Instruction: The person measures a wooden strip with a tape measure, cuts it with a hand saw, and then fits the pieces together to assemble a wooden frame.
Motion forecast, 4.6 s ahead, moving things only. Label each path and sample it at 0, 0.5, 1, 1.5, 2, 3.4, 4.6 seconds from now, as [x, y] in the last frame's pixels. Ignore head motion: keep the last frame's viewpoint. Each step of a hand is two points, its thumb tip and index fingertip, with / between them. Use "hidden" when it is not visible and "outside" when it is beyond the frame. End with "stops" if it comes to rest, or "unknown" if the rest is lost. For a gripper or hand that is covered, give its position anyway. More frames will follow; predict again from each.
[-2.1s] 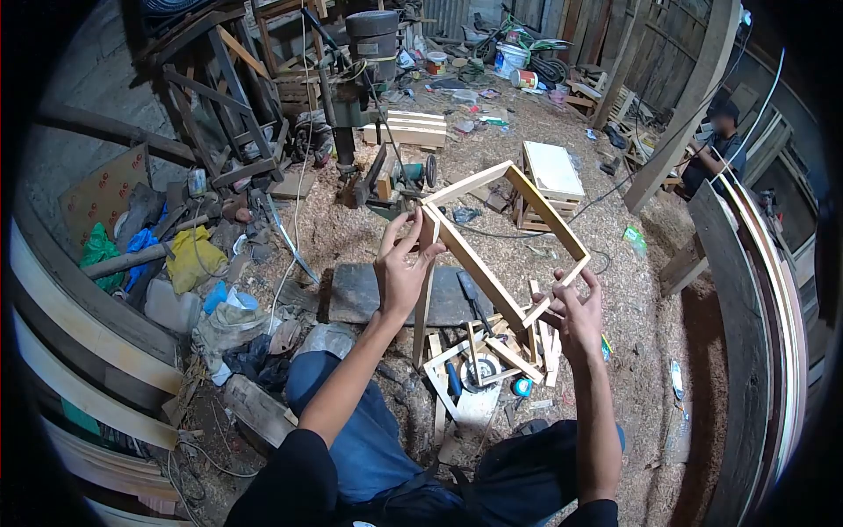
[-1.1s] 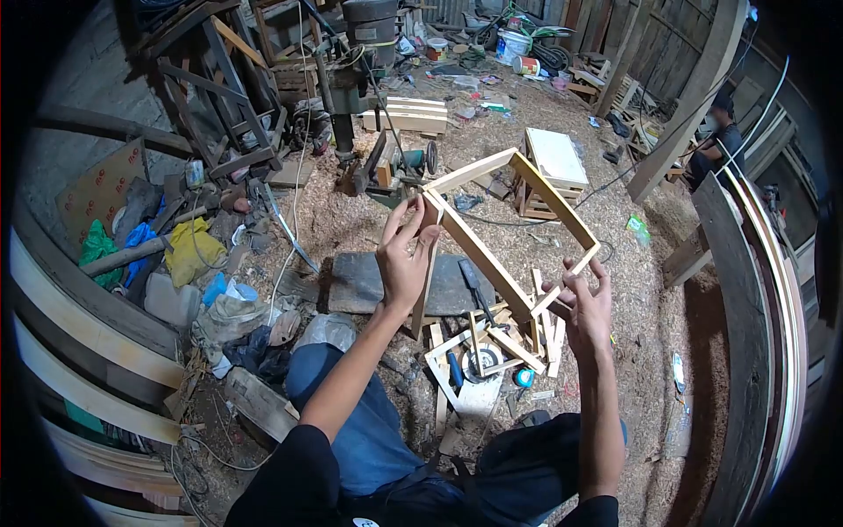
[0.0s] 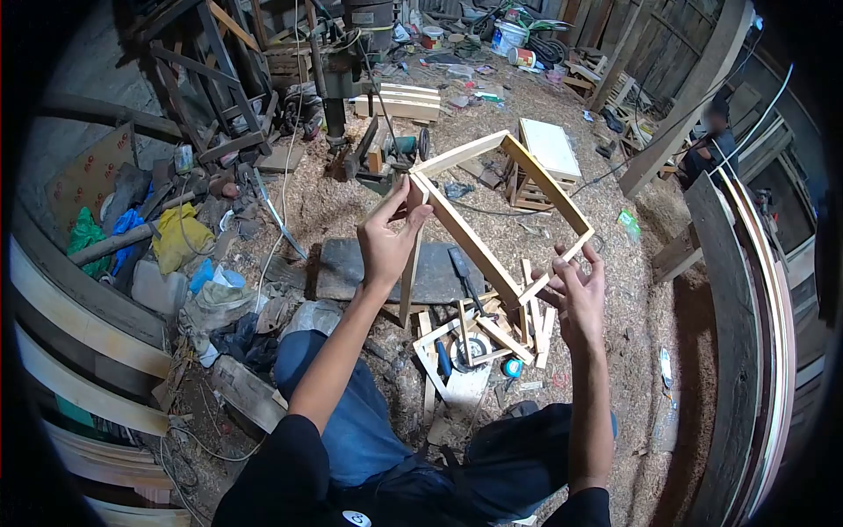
long wooden strip: [411, 258] [410, 259] [413, 255] [411, 259] [411, 261] [407, 276] [412, 330]
square wooden frame: [504, 215] [505, 214] [505, 215] [504, 220] [502, 220] [495, 218] [467, 245]
left hand: [425, 208]/[406, 182] [426, 206]/[410, 183] [425, 200]/[398, 168] [420, 205]/[412, 191] [413, 202]/[408, 190] [393, 197]/[401, 183] [407, 242]/[409, 239]
right hand: [563, 260]/[582, 245] [564, 261]/[583, 244] [561, 259]/[580, 244] [566, 261]/[584, 244] [566, 258]/[578, 243] [580, 255]/[585, 231] [479, 317]/[481, 314]

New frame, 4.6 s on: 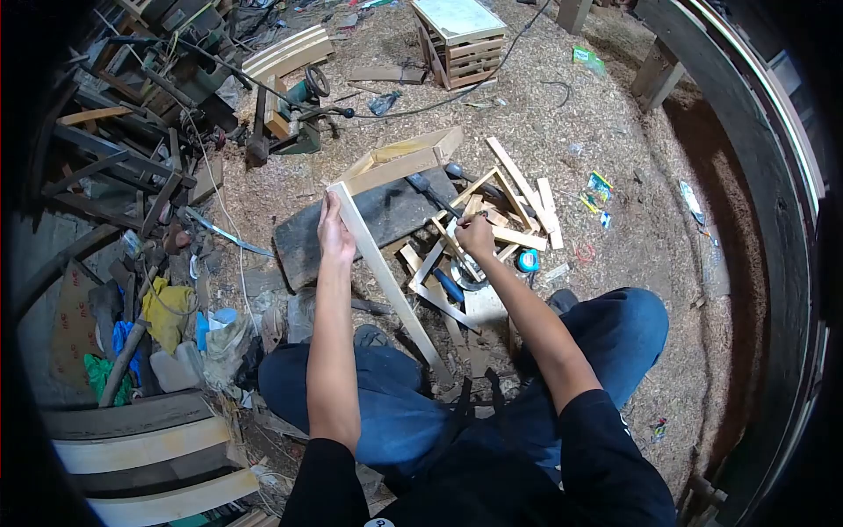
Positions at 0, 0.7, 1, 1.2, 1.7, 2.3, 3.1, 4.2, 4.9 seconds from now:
long wooden strip: [387, 282] [382, 285] [378, 278] [375, 280] [307, 260] [300, 266] [297, 241] [298, 239] [314, 243]
square wooden frame: [399, 158] [396, 155] [391, 133] [388, 116] [308, 99] [304, 111] [308, 103] [347, 114] [366, 134]
square wooden frame: [490, 215] [492, 220] [504, 202] [495, 186] [435, 182] [430, 205] [429, 219] [428, 185] [405, 203]
left hand: [329, 193]/[334, 187] [321, 195]/[327, 188] [305, 185]/[318, 175] [284, 183]/[296, 170] [207, 193]/[222, 171] [206, 206]/[218, 189] [213, 188]/[227, 173] [225, 187]/[234, 167] [228, 188]/[243, 165]
right hand: [459, 227]/[461, 223] [460, 218]/[467, 211] [503, 168]/[514, 167] [515, 143]/[530, 143] [504, 149]/[495, 156] [467, 174]/[457, 181] [428, 185]/[430, 175] [503, 155]/[503, 164] [468, 165]/[474, 172]

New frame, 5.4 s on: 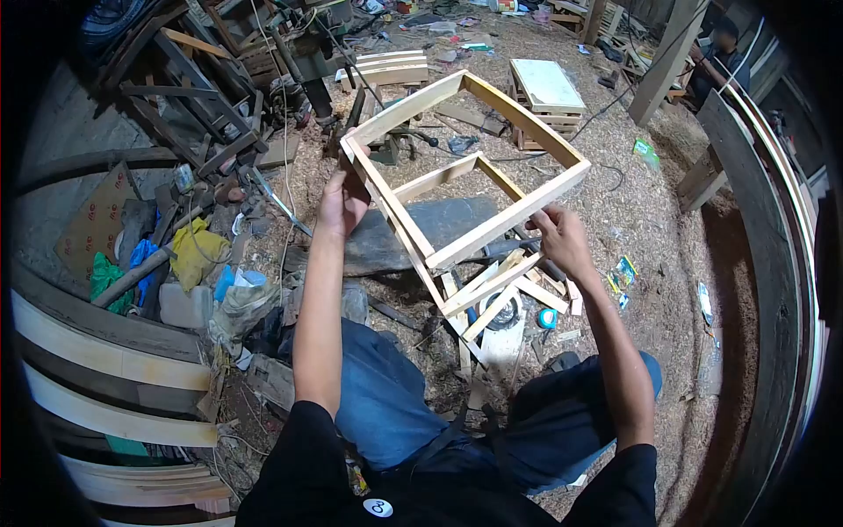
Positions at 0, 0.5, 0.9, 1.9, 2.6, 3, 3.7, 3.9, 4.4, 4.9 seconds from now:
square wooden frame: [464, 166] [465, 169] [466, 169] [467, 171] [470, 172] [470, 173] [470, 175] [469, 184] stops

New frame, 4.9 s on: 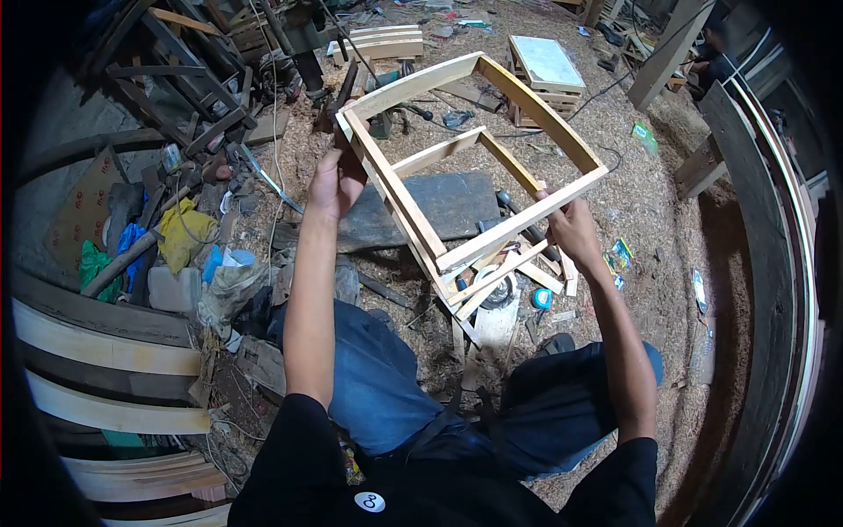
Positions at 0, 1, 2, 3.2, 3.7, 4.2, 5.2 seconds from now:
long wooden strip: [394, 215] [394, 214] [396, 216] [394, 212] [398, 211] [388, 154] [459, 171]
square wooden frame: [470, 158] [471, 158] [474, 158] [473, 159] [471, 162] [471, 191] [528, 164]
square wooden frame: [473, 209] [472, 208] [475, 210] [474, 209] [482, 202] [566, 260] [566, 260]
left hand: [338, 135]/[356, 122] [341, 138]/[357, 122] [342, 136]/[361, 124] [340, 135]/[360, 124] [346, 135]/[362, 117] [370, 121]/[390, 111] [458, 196]/[448, 183]
right hand: [540, 195]/[538, 202] [540, 194]/[538, 210] [541, 194]/[537, 206] [539, 195]/[537, 207] [565, 176]/[541, 186] [539, 218]/[529, 208] [544, 210]/[553, 201]

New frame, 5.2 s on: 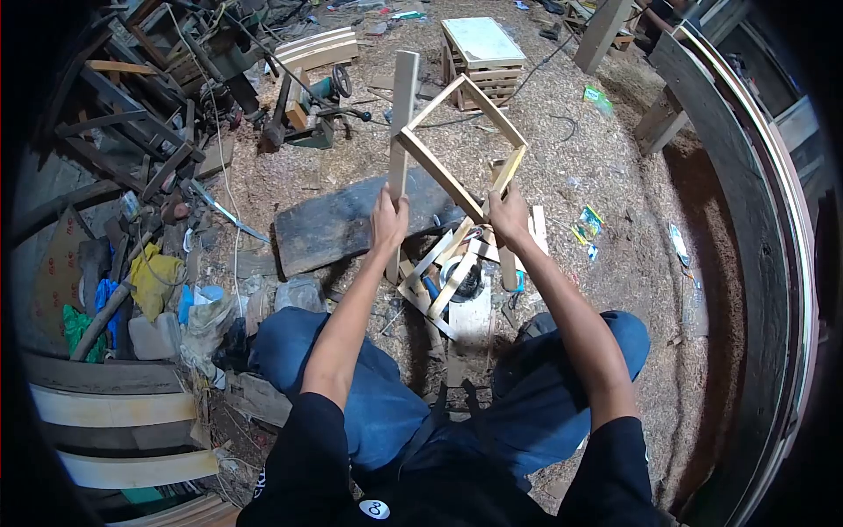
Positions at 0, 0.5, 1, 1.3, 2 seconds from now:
long wooden strip: [398, 169] [402, 190] [417, 203] [434, 206] [458, 193]
square wooden frame: [464, 148] [483, 177] [475, 209] [482, 227] [482, 227]
left hand: [401, 195]/[389, 183] [395, 184]/[414, 190] [409, 189]/[426, 198] [425, 196]/[441, 206] [437, 211]/[439, 209]
right hand: [492, 192]/[502, 182] [509, 196]/[533, 181] [487, 219]/[505, 209] [446, 215]/[445, 213] [462, 196]/[459, 194]

